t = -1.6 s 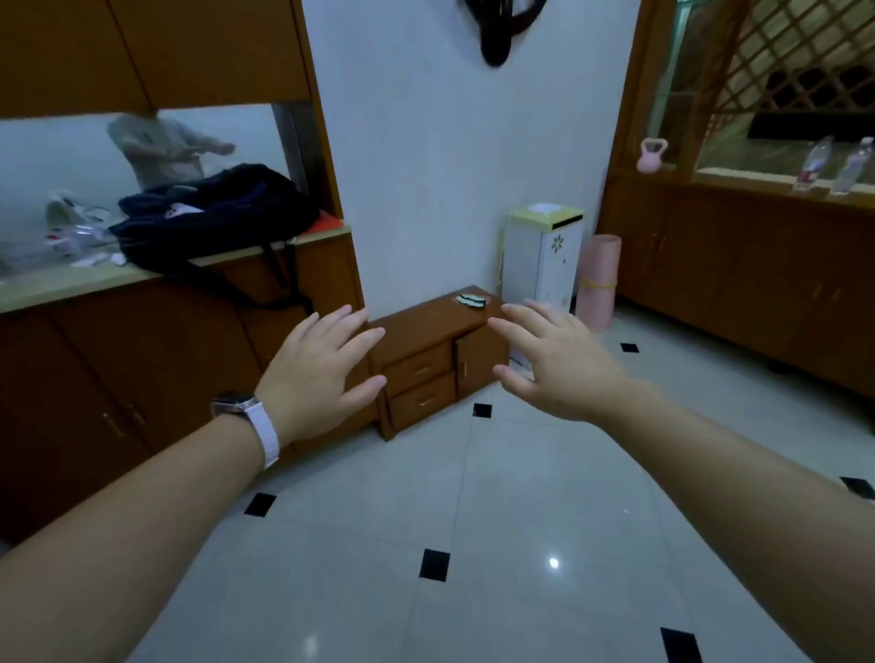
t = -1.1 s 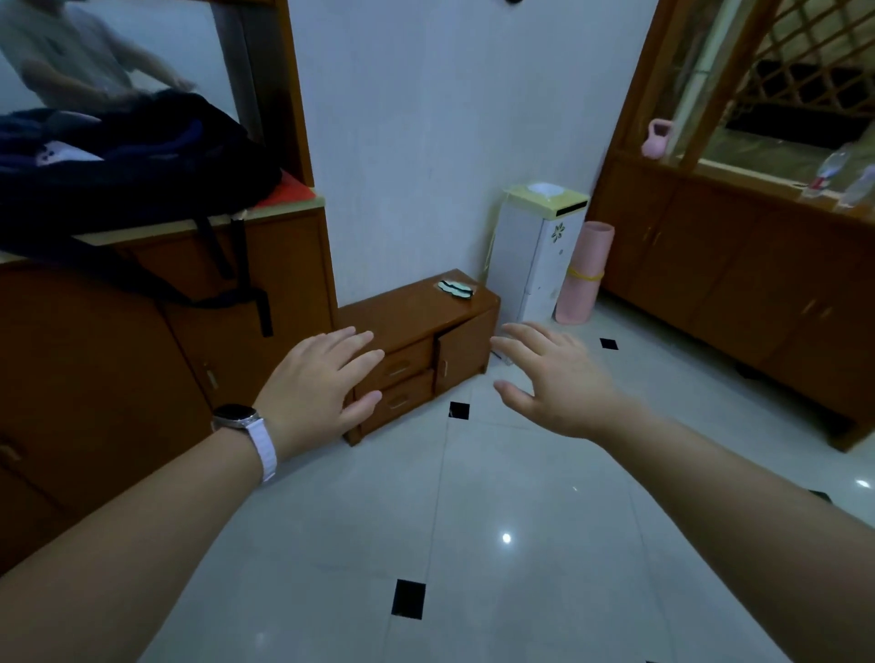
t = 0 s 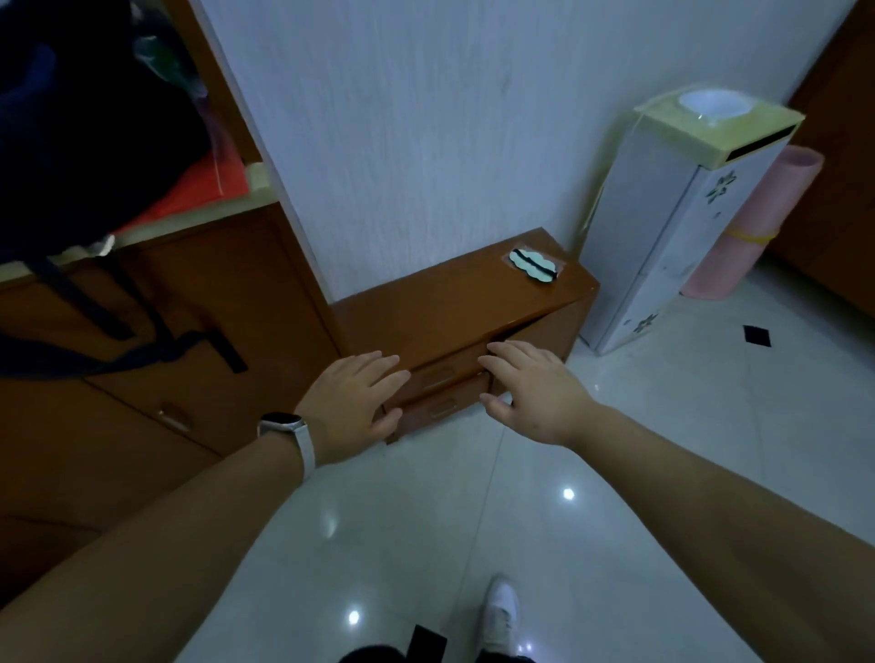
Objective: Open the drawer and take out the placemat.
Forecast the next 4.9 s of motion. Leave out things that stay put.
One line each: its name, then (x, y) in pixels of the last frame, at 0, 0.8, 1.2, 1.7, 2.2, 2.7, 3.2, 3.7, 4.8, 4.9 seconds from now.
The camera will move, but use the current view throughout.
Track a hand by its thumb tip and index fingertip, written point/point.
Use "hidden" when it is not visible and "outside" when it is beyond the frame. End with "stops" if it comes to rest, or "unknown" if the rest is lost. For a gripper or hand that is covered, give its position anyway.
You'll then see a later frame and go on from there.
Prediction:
wooden drawer with white interior: (437, 377) (437, 377) (437, 377) (435, 377) (438, 379) (447, 406) (453, 411) (455, 415) (446, 392) (446, 392)
left hand: (397, 410)/(398, 379) (413, 374)/(411, 353) (419, 371)/(421, 350) (415, 365)/(420, 347) (414, 365)/(419, 347) (413, 366)/(419, 348) (414, 366)/(419, 348) (414, 367)/(419, 349) (441, 398)/(436, 387) (439, 394)/(433, 387)
right hand: (483, 398)/(483, 361) (447, 393)/(449, 377) (434, 399)/(434, 383) (428, 396)/(431, 383) (434, 404)/(434, 395) (454, 434)/(453, 433) (458, 446)/(458, 444) (462, 453)/(462, 450) (494, 389)/(497, 382) (487, 387)/(490, 379)

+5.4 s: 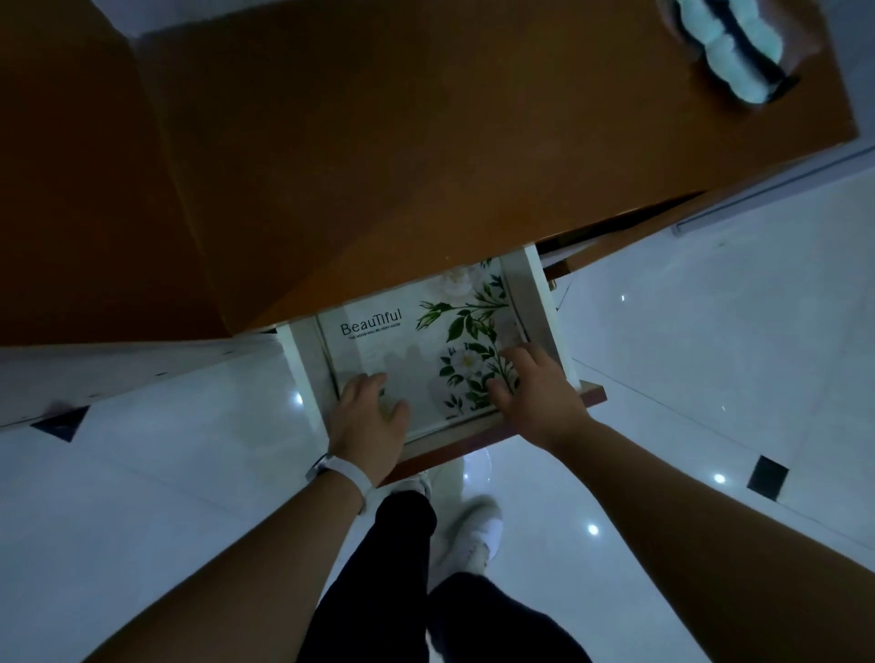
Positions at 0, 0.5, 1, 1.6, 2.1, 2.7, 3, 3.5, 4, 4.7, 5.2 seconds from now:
white floral "Beautiful" placemat: (417, 342) (421, 346) (424, 348) (425, 348) (427, 348) (431, 344) (427, 336) (424, 338) (425, 335) (426, 342) (451, 348)
stack of colorful floral placemats: hidden hidden hidden hidden hidden hidden (494, 369) (477, 387) (493, 370) (484, 374) hidden
left hand: (402, 401)/(387, 377) (402, 400)/(371, 373) (406, 395)/(367, 370) (404, 409)/(408, 388) (485, 413)/(437, 386) (481, 386)/(472, 374) (467, 366)/(461, 374) (464, 369)/(457, 375) (463, 373)/(457, 374) (462, 391)/(459, 367) (478, 409)/(454, 388)
right hand: (487, 379)/(500, 353) (484, 372)/(499, 342) (481, 365)/(493, 337) (508, 376)/(489, 351) (511, 365)/(497, 334) (512, 361)/(517, 322) (522, 378)/(525, 364) (486, 374)/(495, 343) (515, 358)/(510, 345) (488, 327)/(484, 332) (517, 374)/(512, 333)

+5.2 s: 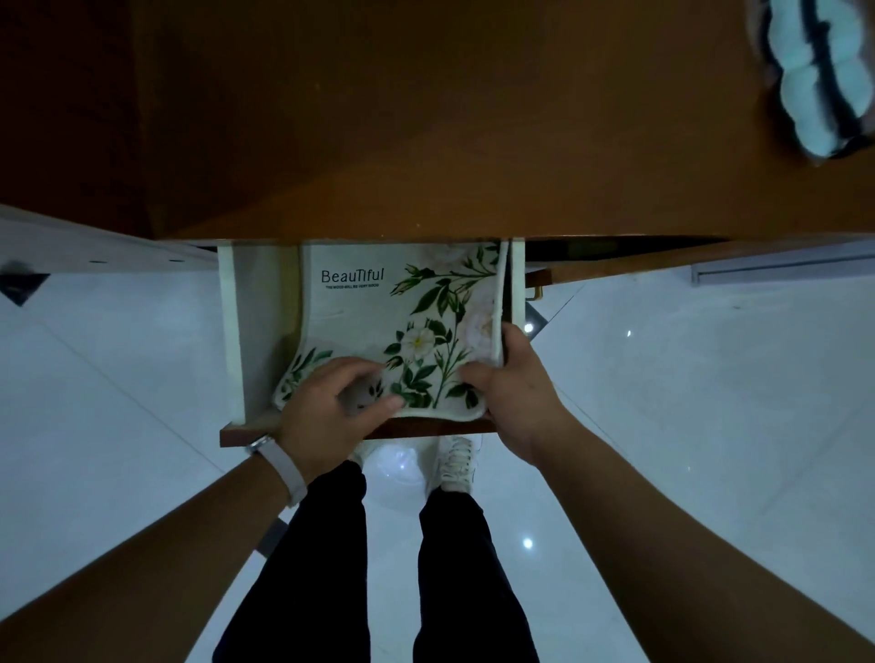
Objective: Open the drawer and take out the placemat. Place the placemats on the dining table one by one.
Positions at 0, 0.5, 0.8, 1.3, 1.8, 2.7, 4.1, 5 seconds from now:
white floral "Beautiful" placemat: (396, 325) (433, 347) (437, 351) (417, 381) (464, 553) hidden hidden hidden
left hand: (398, 398)/(386, 369) (381, 372)/(352, 381) (381, 362)/(355, 367) (344, 403)/(306, 385) (308, 603)/(236, 577) unknown
right hand: (454, 374)/(467, 329) (511, 399)/(509, 352) (529, 398)/(525, 356) (530, 406)/(531, 369) (726, 615)/(713, 552) unknown

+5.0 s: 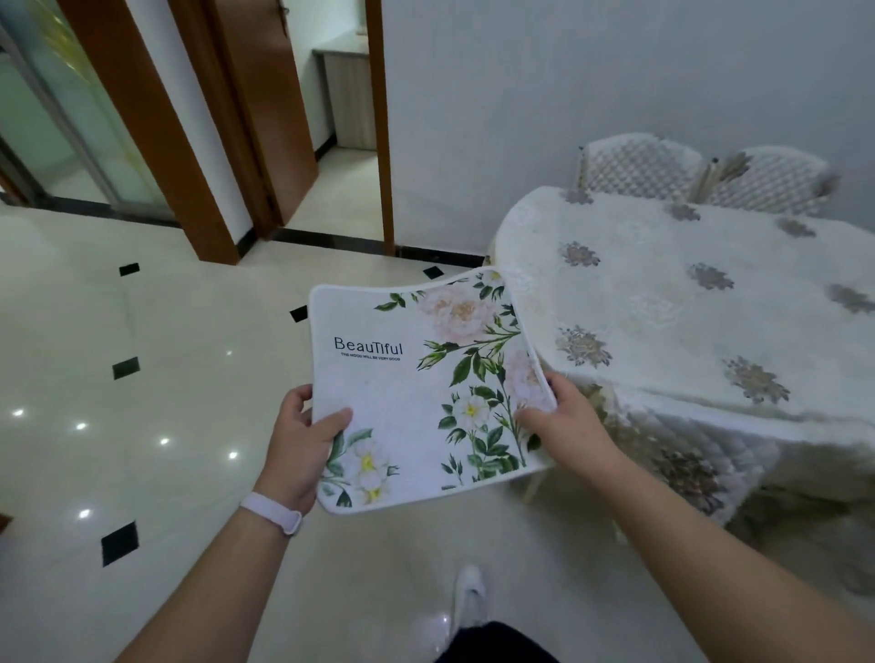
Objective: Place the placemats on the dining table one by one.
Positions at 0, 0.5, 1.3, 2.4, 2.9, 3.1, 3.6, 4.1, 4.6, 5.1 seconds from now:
white floral "Beautiful" placemat: (427, 390) (453, 264) (466, 177) (582, 197) (595, 229) (588, 236) (587, 237) (584, 236) (580, 220) (570, 229)
left hand: (348, 413)/(328, 394) (400, 266)/(387, 254) (427, 172)/(422, 163) (559, 181)/(564, 172) (581, 211)/(590, 205) (579, 219)/(587, 216) stops
right hand: (517, 411)/(521, 380) (513, 283)/(516, 267) (502, 200)/(507, 192) (584, 229)/(597, 229) (579, 254)/(591, 258) (569, 257)/(580, 262) (584, 258)/(584, 267) (577, 254)/(584, 258) (570, 231)/(577, 227) (546, 244)/(558, 246)

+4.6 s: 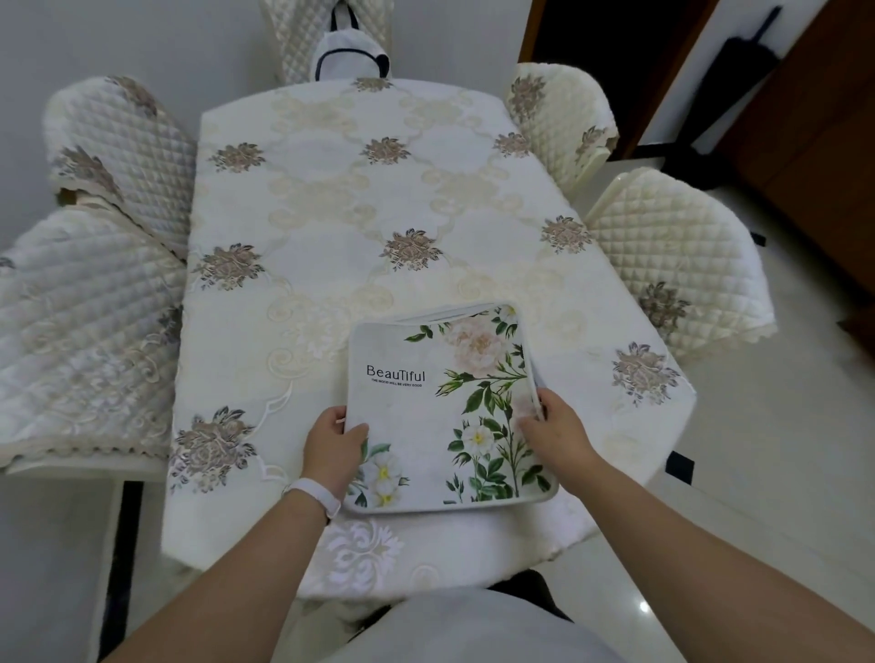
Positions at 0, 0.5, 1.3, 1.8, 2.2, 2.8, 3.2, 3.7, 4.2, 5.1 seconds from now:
white floral "Beautiful" placemat: (444, 407) (560, 406) outside outside outside outside outside (755, 89) (673, 34) outside
left hand: (363, 427)/(358, 414) (467, 402)/(467, 388) outside outside outside (872, 181)/outside (838, 131)/(842, 121) (714, 107)/(716, 98) (645, 51)/(643, 43) (558, 4)/(555, 3)
right hand: (524, 413)/(515, 401) (652, 437)/(644, 415) outside outside outside outside outside (804, 86)/(803, 78) (712, 28)/(711, 18) outside

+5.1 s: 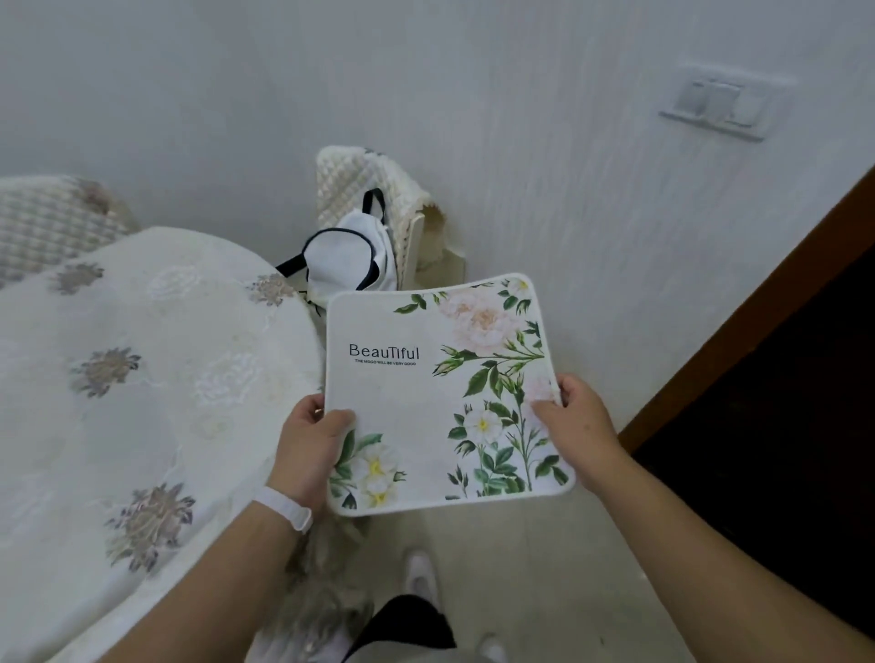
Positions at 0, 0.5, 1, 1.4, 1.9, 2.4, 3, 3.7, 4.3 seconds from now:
white floral "Beautiful" placemat: (444, 396) (394, 282) (299, 237) (213, 263) (192, 268) (206, 284) (213, 297) (211, 305) (211, 305)
left hand: (354, 415)/(347, 408) (337, 319)/(334, 314) (250, 278)/(244, 276) (182, 315)/(176, 318) (203, 319)/(192, 318) (243, 321)/(231, 325) (248, 339)/(245, 343) (204, 331)/(176, 349) (175, 340)/(135, 366)
right hand: (537, 400)/(530, 388) (466, 274)/(461, 266) (361, 226)/(356, 219) (266, 240)/(256, 239) (213, 242)/(206, 244) (205, 262)/(200, 264) (211, 270)/(207, 273) (195, 331)/(166, 342) (151, 331)/(124, 333)

